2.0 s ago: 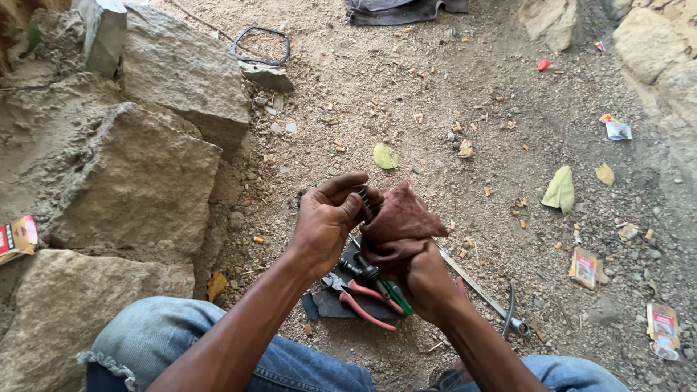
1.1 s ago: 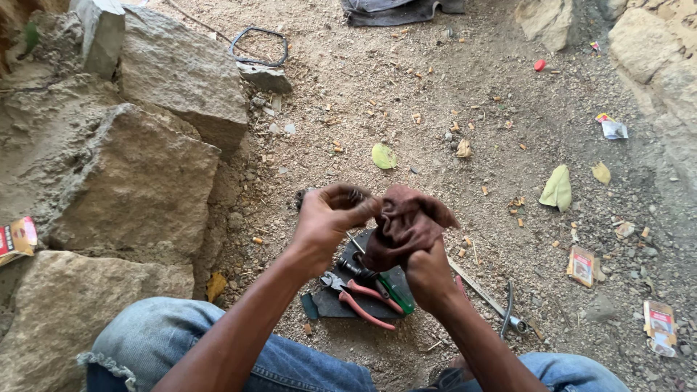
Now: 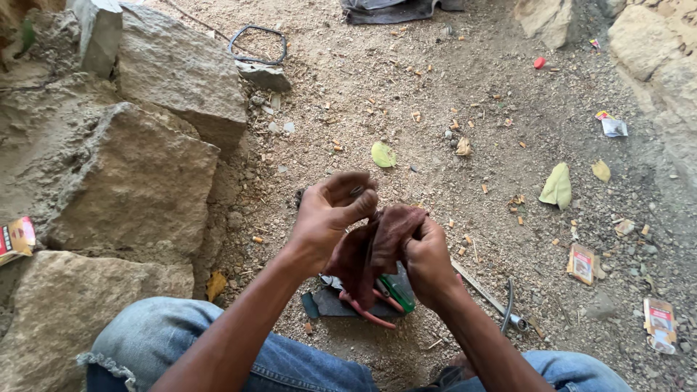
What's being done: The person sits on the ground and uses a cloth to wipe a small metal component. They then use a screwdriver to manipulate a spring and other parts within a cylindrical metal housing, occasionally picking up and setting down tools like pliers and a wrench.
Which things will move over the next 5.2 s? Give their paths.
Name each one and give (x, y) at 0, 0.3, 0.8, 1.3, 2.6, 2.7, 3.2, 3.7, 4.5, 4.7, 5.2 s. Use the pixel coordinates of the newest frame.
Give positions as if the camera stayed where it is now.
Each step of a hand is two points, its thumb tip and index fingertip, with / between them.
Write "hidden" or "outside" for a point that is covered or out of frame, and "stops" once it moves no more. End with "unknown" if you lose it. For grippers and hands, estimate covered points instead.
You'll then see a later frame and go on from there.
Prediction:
maroon cloth rag: (374, 250) (377, 249) (376, 252) (366, 247) (398, 230) (392, 233) (383, 256) (371, 250) (374, 245) (378, 237) (404, 222)
metal coil spring: (357, 193) (362, 198) (368, 198) (361, 189) (347, 198) (350, 200) (361, 203) (361, 190) (359, 203) (355, 195) (340, 191)
left hand: (371, 200)/(367, 180) (377, 207)/(368, 195) (374, 213)/(378, 183) (372, 205)/(368, 173) (355, 204)/(354, 176) (359, 209)/(358, 177) (364, 220)/(374, 194) (372, 203)/(381, 179) (365, 201)/(374, 183) (368, 198)/(378, 188) (319, 176)/(337, 169)
right hand: (395, 236)/(386, 228) (391, 237)/(387, 231) (393, 230)/(379, 219) (386, 235)/(384, 240) (437, 231)/(419, 230) (433, 233)/(415, 234) (396, 232)/(377, 230) (392, 230)/(384, 236) (391, 225)/(386, 242) (387, 230)/(381, 240) (435, 234)/(417, 234)

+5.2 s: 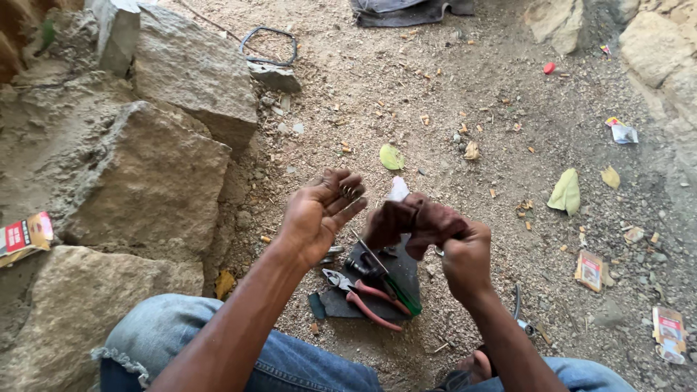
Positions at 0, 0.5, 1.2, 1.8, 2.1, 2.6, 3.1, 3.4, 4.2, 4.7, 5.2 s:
maroon cloth rag: (412, 224) (401, 235) (421, 242) (478, 236) (444, 235) (377, 253) (323, 192) (324, 205) (371, 254) (385, 263) (386, 266)
metal coil spring: (348, 193) hidden hidden hidden hidden hidden (352, 276) (352, 276) hidden hidden hidden
small green-handled screwdriver: hidden hidden (457, 206) (514, 197) (477, 201) (451, 196) (396, 234) (385, 240) (422, 215) (428, 214) (447, 211)
left hand: (328, 177)/(346, 171) (380, 208)/(391, 207) (392, 219)/(394, 222) (357, 275)/(376, 249) (375, 250)/(386, 232) (377, 240)/(390, 229) (298, 159)/(336, 161) (308, 163)/(352, 180) (368, 217)/(384, 228) (379, 237)/(393, 237) (380, 236)/(394, 233)
right hand: (442, 238)/(425, 237) (433, 232)/(414, 234) (409, 223)/(415, 208) (476, 213)/(481, 203) (448, 233)/(444, 209) (413, 223)/(439, 207) (389, 248)/(394, 244) (389, 253)/(391, 250) (398, 233)/(410, 225) (395, 227)/(407, 223) (409, 219)/(430, 222)

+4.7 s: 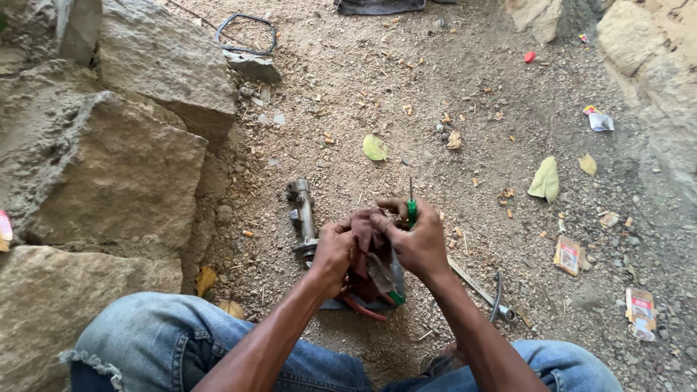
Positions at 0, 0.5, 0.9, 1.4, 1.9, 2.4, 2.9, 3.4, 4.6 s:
maroon cloth rag: (369, 256) (371, 260) (369, 251) (367, 252) (367, 248) (361, 240) (362, 236) (364, 249) (372, 246)
small green-handled screwdriver: (412, 206) (430, 203) (426, 201) (421, 202) (439, 195) (433, 195) (442, 194) (419, 198) (437, 198)
left hand: (363, 230)/(377, 230) (364, 229)/(378, 226) (363, 234)/(378, 229) (363, 221)/(374, 213) (364, 235)/(375, 208) (358, 217)/(370, 206) (347, 206)/(363, 202) (350, 201)/(366, 213) (358, 237)/(375, 222)
right hand: (379, 219)/(391, 216) (393, 212)/(414, 214) (391, 215)/(409, 215) (383, 220)/(409, 215) (400, 222)/(427, 205) (396, 219)/(419, 208) (401, 212)/(428, 204) (379, 224)/(406, 214) (401, 214)/(422, 211)

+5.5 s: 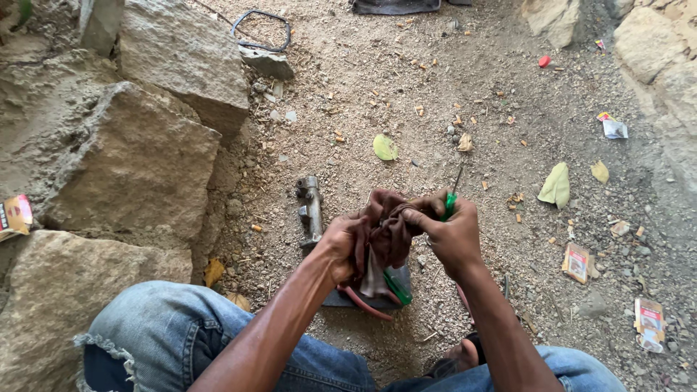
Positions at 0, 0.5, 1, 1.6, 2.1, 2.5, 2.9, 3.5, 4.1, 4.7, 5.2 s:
maroon cloth rag: (380, 237) (386, 241) (386, 242) (380, 242) (370, 242) (381, 246) (380, 257) (377, 242) (392, 252) (389, 249) (401, 268)
small green-handled screwdriver: (451, 199) (433, 205) (444, 197) (437, 210) (480, 195) (464, 196) (463, 203) (467, 206) (466, 212) (488, 200) (461, 211)
small dark metal pin: hidden hidden hidden (387, 221) (410, 207) (407, 215) (404, 218) (399, 222) (406, 223) (413, 223) (447, 211)
left hand: (366, 220)/(383, 217) (373, 214)/(377, 210) (371, 216)/(376, 210) (370, 228)/(375, 203) (365, 219)/(367, 199) (383, 210)/(394, 214) (399, 218)/(408, 227) (378, 206)/(389, 214) (399, 223)/(405, 234) (384, 211)/(399, 222) (397, 221)/(408, 232)
right hand: (413, 212)/(435, 216) (393, 231)/(419, 222) (408, 219)/(429, 204) (399, 223)/(419, 225) (434, 205)/(457, 205) (425, 212)/(447, 210) (414, 217)/(444, 215) (419, 216)/(442, 218) (418, 219)/(445, 221) (437, 213)/(461, 210) (419, 224)/(438, 223)

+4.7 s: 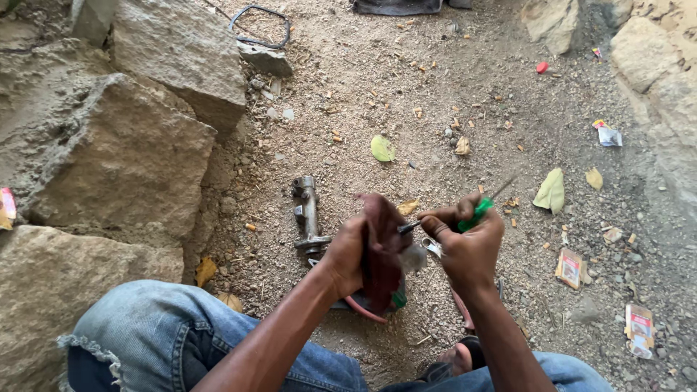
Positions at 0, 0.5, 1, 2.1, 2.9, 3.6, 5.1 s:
maroon cloth rag: (384, 253) (394, 272) (464, 314) (438, 320) stops
metal coil spring: hidden hidden (346, 262) hidden hidden hidden (359, 224)
small green-handled screwdriver: (484, 206) (457, 215) (529, 191) (425, 210) (422, 210) (432, 203) (400, 217)
small dark metal pin: (408, 226) (442, 215) (474, 205) (386, 242) (386, 237) hidden (395, 236)
black cylindrical piston: hidden (366, 259) (366, 259) (366, 259) (366, 259) (366, 259) (364, 228)
left hand: (379, 214)/(394, 225) (392, 224)/(403, 235) (446, 298)/(450, 291) (380, 256)/(384, 237) (393, 249)/(387, 223) (337, 263)/(338, 251) (361, 235)/(365, 225)
right hand: (432, 217)/(457, 214) (414, 228)/(434, 227) (491, 194)/(508, 190) (395, 246)/(411, 227) (392, 242)/(408, 225) (418, 234)/(423, 222) (394, 238)/(400, 226)

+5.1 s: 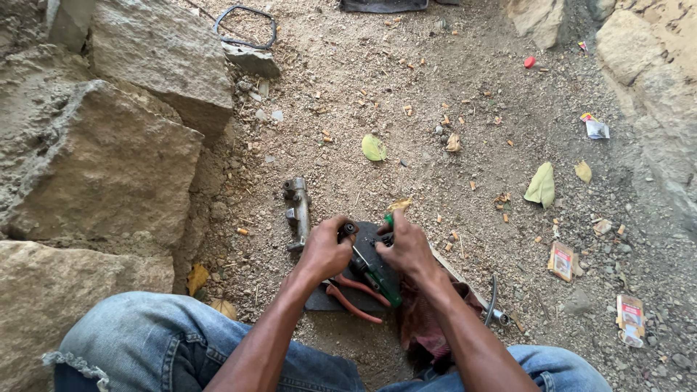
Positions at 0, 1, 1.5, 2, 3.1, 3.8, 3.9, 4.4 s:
metal coil spring: (347, 229) (355, 235) (360, 234) (360, 240) (364, 239) stops
small green-handled screwdriver: (389, 219) (388, 215) (397, 211) (392, 213) (406, 209) (414, 203) (412, 204) (405, 207)
left hand: (350, 239)/(354, 228) (359, 245)/(362, 230) (364, 243)/(367, 234) (363, 251)/(366, 234) (369, 251)/(369, 241) stops
right hand: (383, 240)/(390, 228) (369, 239)/(377, 225) (372, 241)/(384, 221) (371, 241)/(380, 227) (372, 234)/(381, 221) (382, 230)/(389, 216) (381, 230)/(389, 216) (378, 234)/(386, 220)

